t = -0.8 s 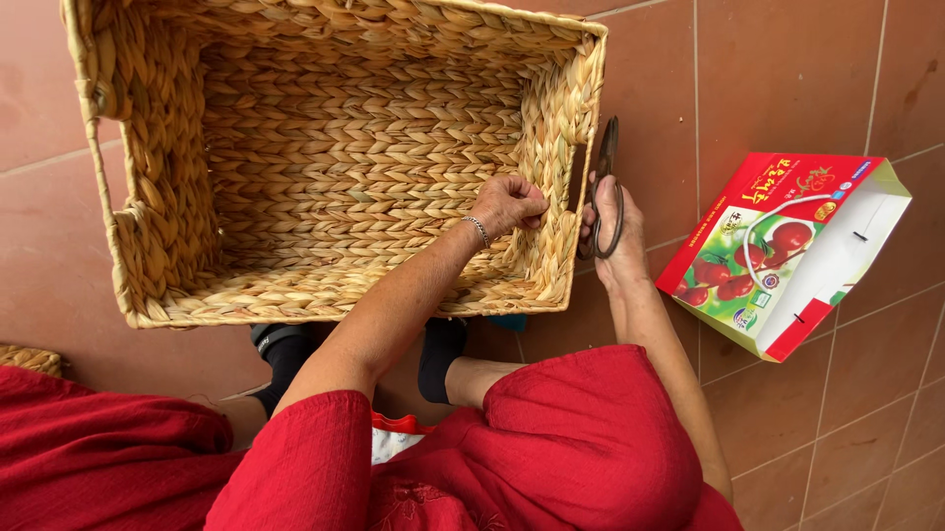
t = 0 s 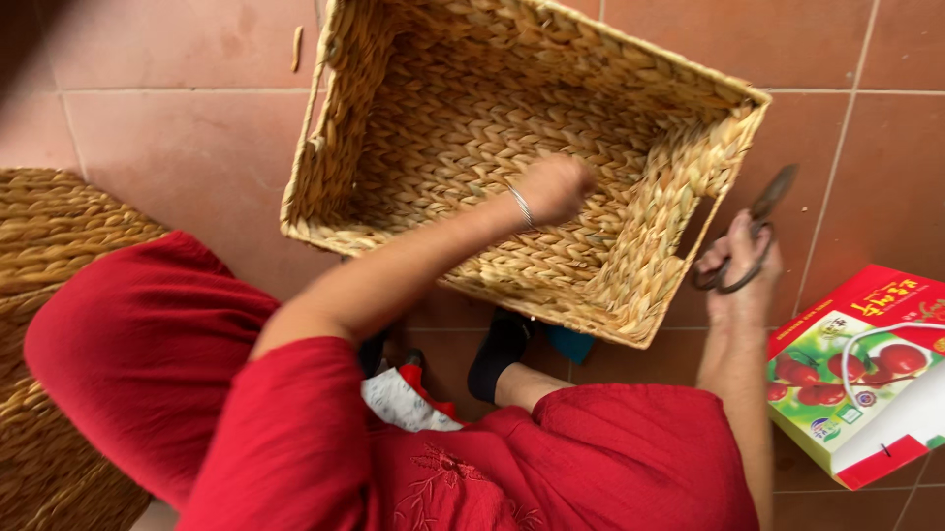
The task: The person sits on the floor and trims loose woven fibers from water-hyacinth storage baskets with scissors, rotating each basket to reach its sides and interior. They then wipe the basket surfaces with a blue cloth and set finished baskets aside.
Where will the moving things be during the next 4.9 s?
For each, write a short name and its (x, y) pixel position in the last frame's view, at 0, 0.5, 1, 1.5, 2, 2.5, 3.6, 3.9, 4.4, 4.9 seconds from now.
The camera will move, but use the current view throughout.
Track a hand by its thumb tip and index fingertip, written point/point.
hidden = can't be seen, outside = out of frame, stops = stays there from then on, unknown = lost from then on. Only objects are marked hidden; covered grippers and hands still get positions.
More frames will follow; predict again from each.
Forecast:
rectangular woven water-hyacinth basket: (517, 165) (538, 169) (527, 174) (538, 121) (528, 149) (534, 150) (535, 154) (537, 153) (523, 143) (556, 192)
dark metal scissors: (750, 229) (814, 155) (852, 174) (800, 264) (773, 284) (801, 283) (642, 256) (686, 211) (833, 169) (891, 312)
left hand: (579, 188)/(588, 187) (395, 89)/(390, 92) (288, 25)/(308, 43) (247, 167)/(307, 155) (268, 207)/(299, 167) (303, 207)/(267, 164) (478, 224)/(496, 205) (481, 243)/(488, 204) (291, 37)/(297, 50) (299, 176)/(302, 130)
right hand: (745, 216)/(742, 222) (806, 145)/(808, 144) (857, 161)/(845, 155) (798, 255)/(800, 238) (751, 278)/(764, 263) (767, 273)/(805, 264) (611, 282)/(649, 223) (665, 241)/(713, 196) (823, 143)/(828, 142) (870, 297)/(882, 271)

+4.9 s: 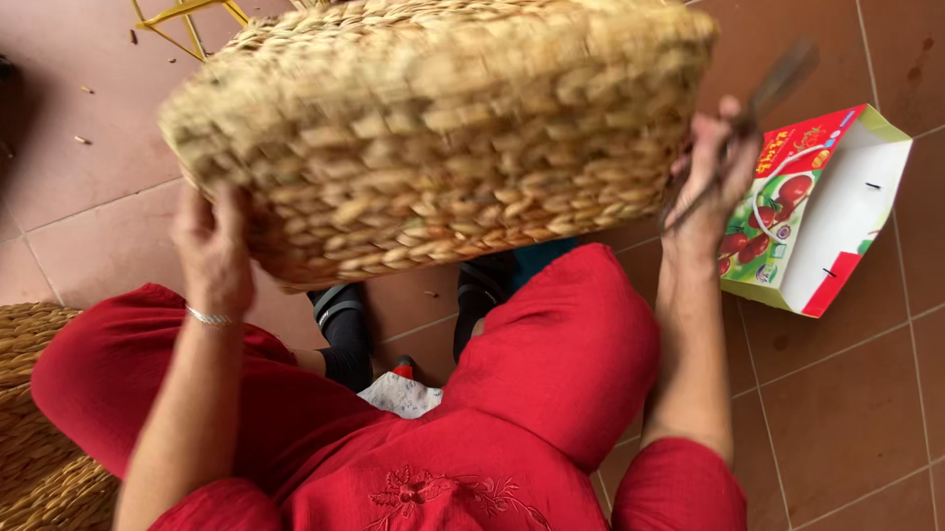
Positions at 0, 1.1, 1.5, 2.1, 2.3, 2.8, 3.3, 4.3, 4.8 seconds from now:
rectangular woven water-hyacinth basket: (446, 140) (472, 151) stops
dark metal scissors: (735, 133) (611, 172) (547, 141) (542, 144) (540, 145) (542, 142) (541, 147) (622, 155) (495, 199)
left hand: (235, 190)/(230, 159) (354, 210)/(342, 186) (464, 125)/(469, 115) (467, 132)/(478, 109) (469, 128)/(479, 104) (471, 121)/(478, 99) (454, 101)/(452, 86) (337, 170)/(330, 159) (421, 196)/(422, 184)
right hand: (712, 126)/(718, 109) (596, 195)/(621, 153) (535, 173)/(548, 121) (526, 177)/(533, 118) (524, 175)/(534, 118) (527, 178)/(540, 115) (526, 169)/(546, 118) (603, 173)/(617, 134) (487, 231)/(479, 175)

